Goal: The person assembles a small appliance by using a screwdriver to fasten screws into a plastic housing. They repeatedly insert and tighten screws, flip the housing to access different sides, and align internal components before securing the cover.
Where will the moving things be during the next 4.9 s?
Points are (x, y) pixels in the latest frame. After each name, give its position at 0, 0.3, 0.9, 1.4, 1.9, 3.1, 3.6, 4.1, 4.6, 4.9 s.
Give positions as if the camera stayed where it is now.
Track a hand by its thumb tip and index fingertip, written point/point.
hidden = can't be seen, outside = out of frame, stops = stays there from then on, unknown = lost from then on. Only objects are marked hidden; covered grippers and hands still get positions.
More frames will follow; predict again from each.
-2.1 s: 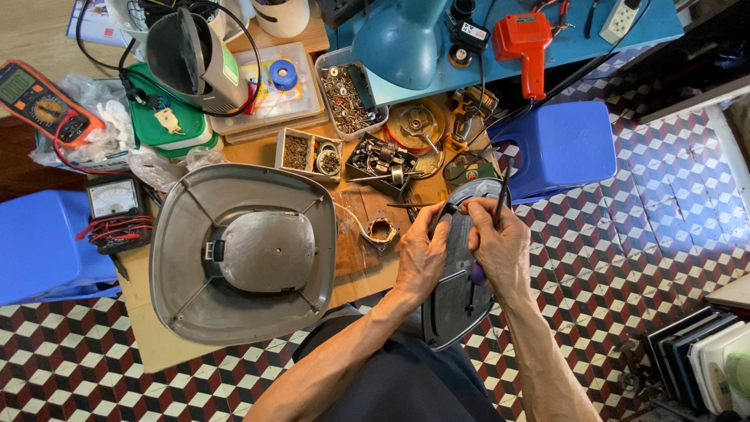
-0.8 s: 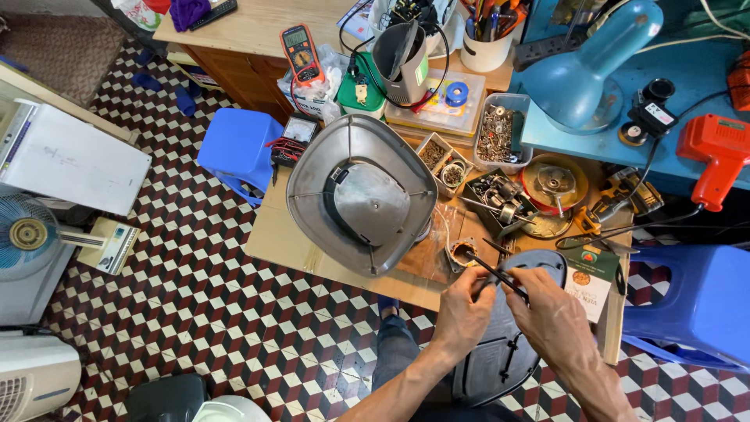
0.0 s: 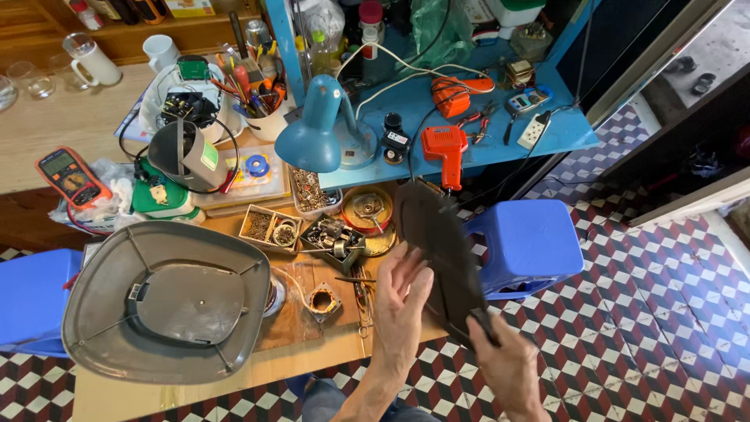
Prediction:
dark grey plastic cover plate: (443, 260) (495, 121) (461, 59) (424, 88) stops
purple-handled screwdriver: (486, 325) (544, 202) (488, 124) (438, 295) (395, 257) (241, 307) (235, 294) (230, 298) (247, 295) (238, 289)
grey plastic fan base housing: (168, 302) (168, 302) (168, 302) (168, 302) (168, 302) (174, 287) (175, 287) (168, 287) (174, 289) (177, 290)
left hand: (422, 276)/(403, 250) (357, 297)/(349, 283) (334, 278)/(330, 271) (324, 301)/(326, 296) (284, 349)/(287, 344) (174, 344)/(178, 333) (169, 350)/(177, 337) (162, 350)/(172, 338) stops
right hand: (474, 324)/(480, 326) (520, 176)/(520, 188) (486, 97)/(487, 105) (414, 271)/(413, 279) (391, 258)/(391, 244) (247, 317)/(247, 303) (249, 301)/(242, 290) (240, 309)/(231, 297) (247, 293)/(255, 300) (251, 302)/(239, 283)

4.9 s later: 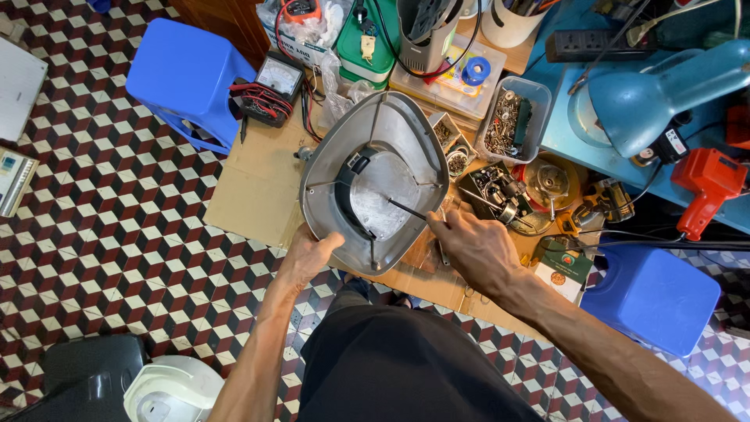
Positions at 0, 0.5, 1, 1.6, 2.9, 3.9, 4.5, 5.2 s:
purple-handled screwdriver: (430, 219) (433, 222) (446, 220) (435, 229) (429, 227) (447, 222) (505, 272) (568, 351)
left hand: (338, 237)/(340, 224) (344, 235)/(345, 226) (345, 242)/(342, 234) (412, 197)/(418, 204) (407, 204)/(423, 209) (387, 206)/(389, 206) (401, 206)/(398, 202) (513, 259)/(512, 262)
right hand: (437, 241)/(433, 213) (435, 229)/(449, 221) (453, 234)/(463, 199) (445, 242)/(462, 213) (459, 247)/(459, 224) (458, 247)/(452, 215) (506, 302)/(505, 283) (567, 373)/(552, 355)

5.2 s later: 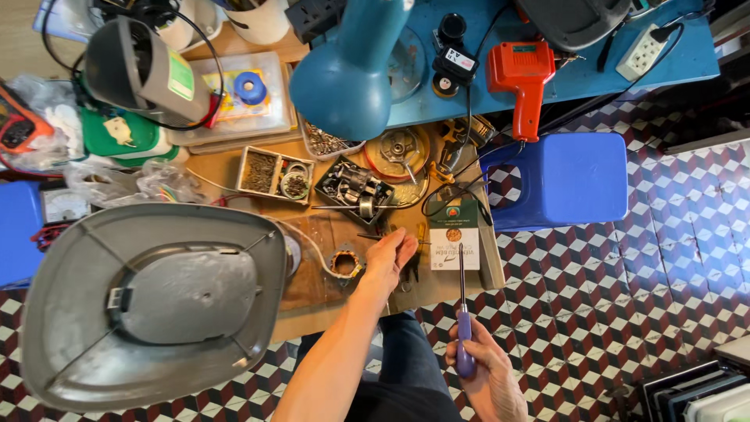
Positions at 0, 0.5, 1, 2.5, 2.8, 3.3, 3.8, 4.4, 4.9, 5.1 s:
purple-handled screwdriver: (464, 314) (433, 284) (405, 237) (289, 357) (289, 357) hidden hidden hidden hidden hidden
grey plastic fan base housing: (155, 305) (155, 305) (155, 305) (186, 318) (176, 319) (235, 350) (283, 359) (305, 365) (337, 334) (315, 343)
grey fan column with switch housing and cord: hidden hidden hidden (127, 307) (128, 304) (31, 290) (28, 286) (134, 314) (259, 217) (308, 205)
left hand: (400, 230)/(404, 232) (384, 243)/(388, 236) (150, 397)/(128, 387) (130, 304)/(167, 284) (151, 288)/(175, 284) (71, 291)/(61, 267) (106, 285)/(82, 263) (231, 344)/(195, 323) outside/(162, 358) (161, 409)/(197, 361)
right hand: (471, 338)/(462, 318) (434, 303)/(430, 289) (412, 254)/(415, 239) (43, 380)/(112, 336) (3, 387)/(70, 365) (240, 402)/(280, 351) (300, 416)/(312, 366) (388, 367)/(381, 342) (415, 349)/(398, 321) (420, 331)/(404, 303)

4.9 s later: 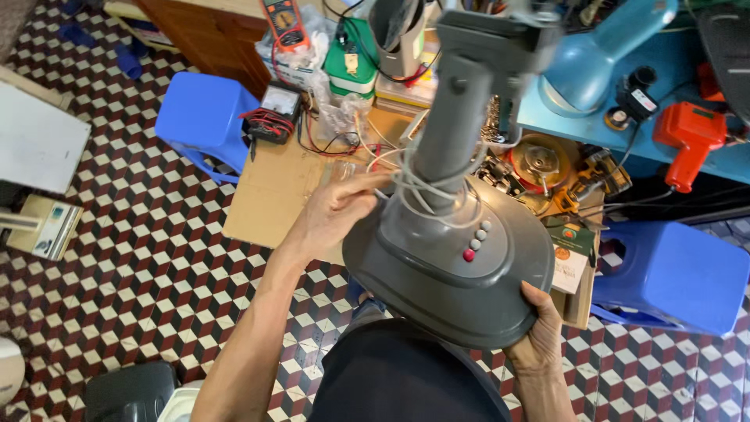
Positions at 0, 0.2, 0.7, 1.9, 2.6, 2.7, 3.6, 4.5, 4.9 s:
grey plastic fan base housing: (451, 264) (445, 250) (450, 244) (452, 229) (516, 272) (502, 274) (543, 288) (530, 316) (519, 311)
grey fan column with switch housing and cord: (451, 147) (513, 135) (551, 214) (586, 330) hidden hidden hidden hidden hidden
left hand: (377, 203)/(390, 180) (368, 214)/(380, 210) (404, 228)/(384, 203) (430, 254)/(428, 252) (548, 337)/(546, 302) (548, 347)/(551, 314) (456, 279)/(424, 244) (497, 318)/(510, 289) (490, 311)/(508, 284)
right hand: (525, 286)/(510, 269) (526, 284)/(514, 264) (520, 297)/(504, 272) (488, 265)/(482, 264) (509, 363)/(525, 350) (498, 375)/(506, 364) (519, 358)/(520, 360) (537, 345)/(543, 348) (526, 336)/(535, 338)

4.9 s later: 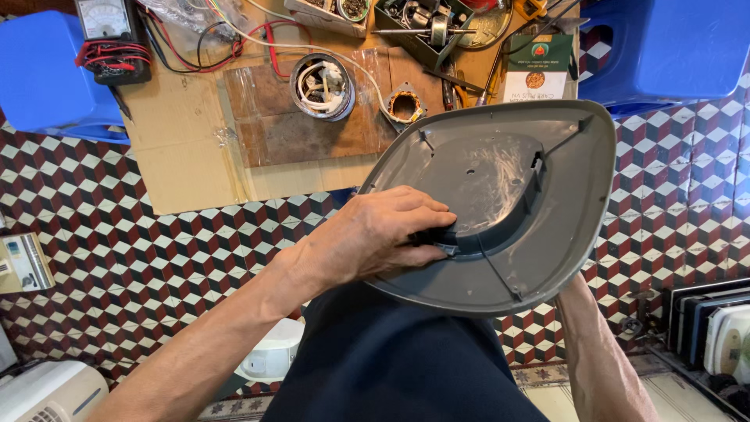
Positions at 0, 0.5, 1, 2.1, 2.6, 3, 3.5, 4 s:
grey plastic fan base housing: (486, 209) (478, 200) (451, 223) (434, 182) (421, 188) (419, 187) (432, 193) (465, 218)
left hand: (436, 260)/(451, 220) (440, 249)/(449, 218) (429, 280)/(424, 244) (469, 183)/(460, 129) (438, 203)/(404, 102) (430, 203)/(398, 111) (440, 225)/(406, 123) (489, 276)/(465, 218)
right hand: (510, 203)/(520, 200) (506, 198)/(518, 192) (480, 233)/(491, 217) (467, 203)/(483, 185) (468, 210)/(478, 194) (475, 214)/(482, 196) (483, 220)/(484, 216) (499, 241)/(501, 232)

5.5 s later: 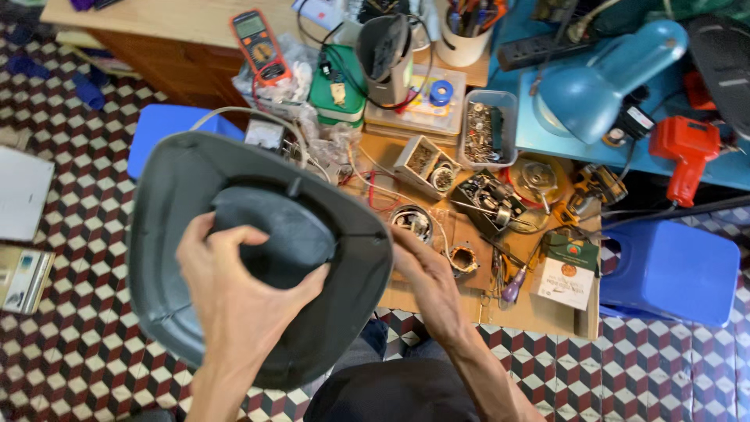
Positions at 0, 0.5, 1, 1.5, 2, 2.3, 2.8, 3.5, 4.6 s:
grey plastic fan base housing: (260, 258) (397, 235) (434, 235) (426, 232) (428, 229) (430, 227) (426, 225) (430, 239) (534, 304)
left hand: (318, 269)/(253, 233) (346, 232)/(301, 208) (397, 220)/(389, 198) (397, 227)/(386, 199) (396, 228)/(391, 191) (401, 226)/(399, 184) (398, 226)/(392, 188) (399, 226)/(409, 185) (362, 197)/(362, 181)
right hand: (389, 246)/(377, 220) (458, 186)/(444, 193) (454, 198)/(463, 184) (408, 211)/(430, 183) (412, 207)/(427, 182) (414, 204)/(431, 181) (451, 184)/(438, 179) (434, 163)/(417, 160) (604, 329)/(605, 325)

